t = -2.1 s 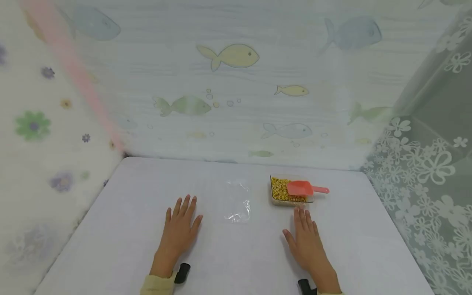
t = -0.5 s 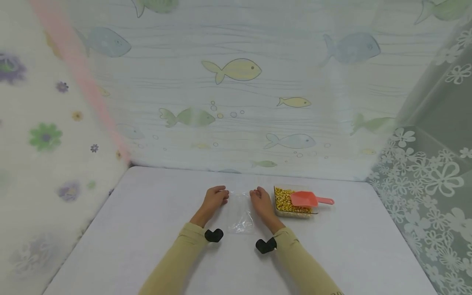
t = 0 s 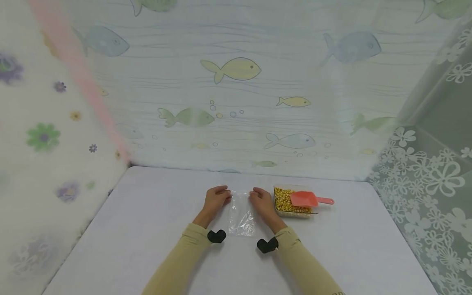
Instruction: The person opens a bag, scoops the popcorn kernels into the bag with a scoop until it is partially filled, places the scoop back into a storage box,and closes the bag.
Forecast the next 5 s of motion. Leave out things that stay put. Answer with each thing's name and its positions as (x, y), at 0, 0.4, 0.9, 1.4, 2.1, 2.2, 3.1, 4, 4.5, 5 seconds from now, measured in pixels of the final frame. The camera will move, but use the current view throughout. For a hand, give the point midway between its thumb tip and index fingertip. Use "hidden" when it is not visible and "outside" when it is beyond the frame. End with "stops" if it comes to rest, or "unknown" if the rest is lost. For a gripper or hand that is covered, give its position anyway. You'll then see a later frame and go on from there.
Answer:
clear plastic bag: (241, 214) (241, 214) (239, 215) (238, 215) (240, 215) (239, 215) (245, 217) (250, 221) stops
left hand: (227, 190) (230, 191) (227, 190) (227, 192) (230, 192) (231, 192) (237, 194) (246, 203) (244, 203) (242, 207)
right hand: (250, 190) (249, 193) (248, 193) (248, 192) (250, 194) (250, 195) (257, 207) (254, 211) (256, 209) (258, 206)

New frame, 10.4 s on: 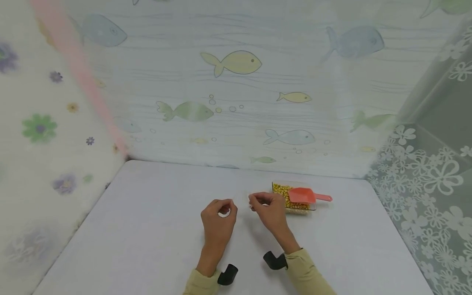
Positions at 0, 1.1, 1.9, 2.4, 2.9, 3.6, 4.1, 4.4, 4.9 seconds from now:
right hand: (247, 197) (250, 200) (290, 195) (323, 201) (328, 205) (329, 191) (323, 190) (324, 186) (329, 183)

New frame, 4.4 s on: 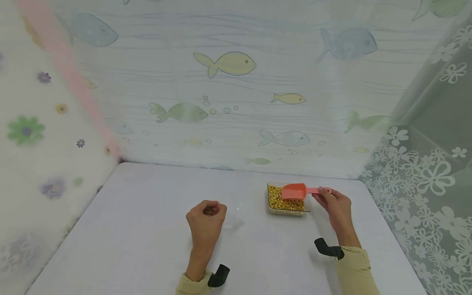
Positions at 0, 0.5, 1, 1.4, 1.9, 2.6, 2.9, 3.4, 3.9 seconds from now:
right hand: (319, 187) (324, 184) (318, 184) (321, 185) (317, 191) (318, 196) (318, 197) (319, 197) (313, 196)

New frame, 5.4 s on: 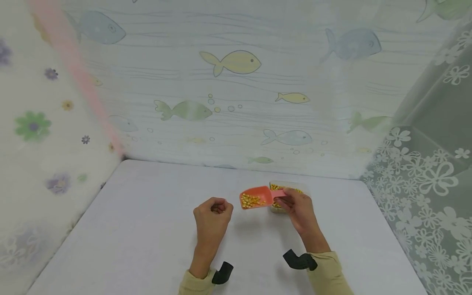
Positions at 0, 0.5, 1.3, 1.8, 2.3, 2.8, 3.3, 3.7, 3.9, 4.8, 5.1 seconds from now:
pink plastic scoop: (260, 197) (256, 198) (252, 199) (253, 200) (253, 201) (262, 203) (286, 207) (307, 212) (318, 212) (317, 203) (311, 201)
scoopful of yellow popcorn kernels: (251, 201) (248, 202) (245, 205) (241, 209) (232, 224) stops
right hand: (281, 189) (276, 189) (270, 188) (268, 189) (268, 191) (284, 195) (309, 203) (329, 209) (339, 211) (333, 199) (324, 196)

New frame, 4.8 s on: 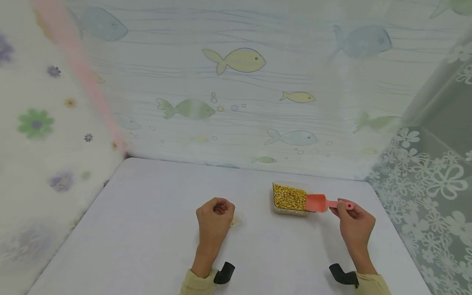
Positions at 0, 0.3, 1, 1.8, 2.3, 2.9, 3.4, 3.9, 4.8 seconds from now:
pink plastic scoop: (320, 203) (314, 202) (309, 201) (308, 200) (307, 198) (305, 197) (302, 196) (297, 195) (273, 199)
scoopful of yellow popcorn kernels: hidden hidden hidden hidden (294, 197) (292, 196) (290, 195) (284, 195) (261, 200)
right hand: (336, 199) (328, 197) (327, 196) (325, 197) (325, 196) (324, 196) (321, 194) (315, 193) (294, 195)

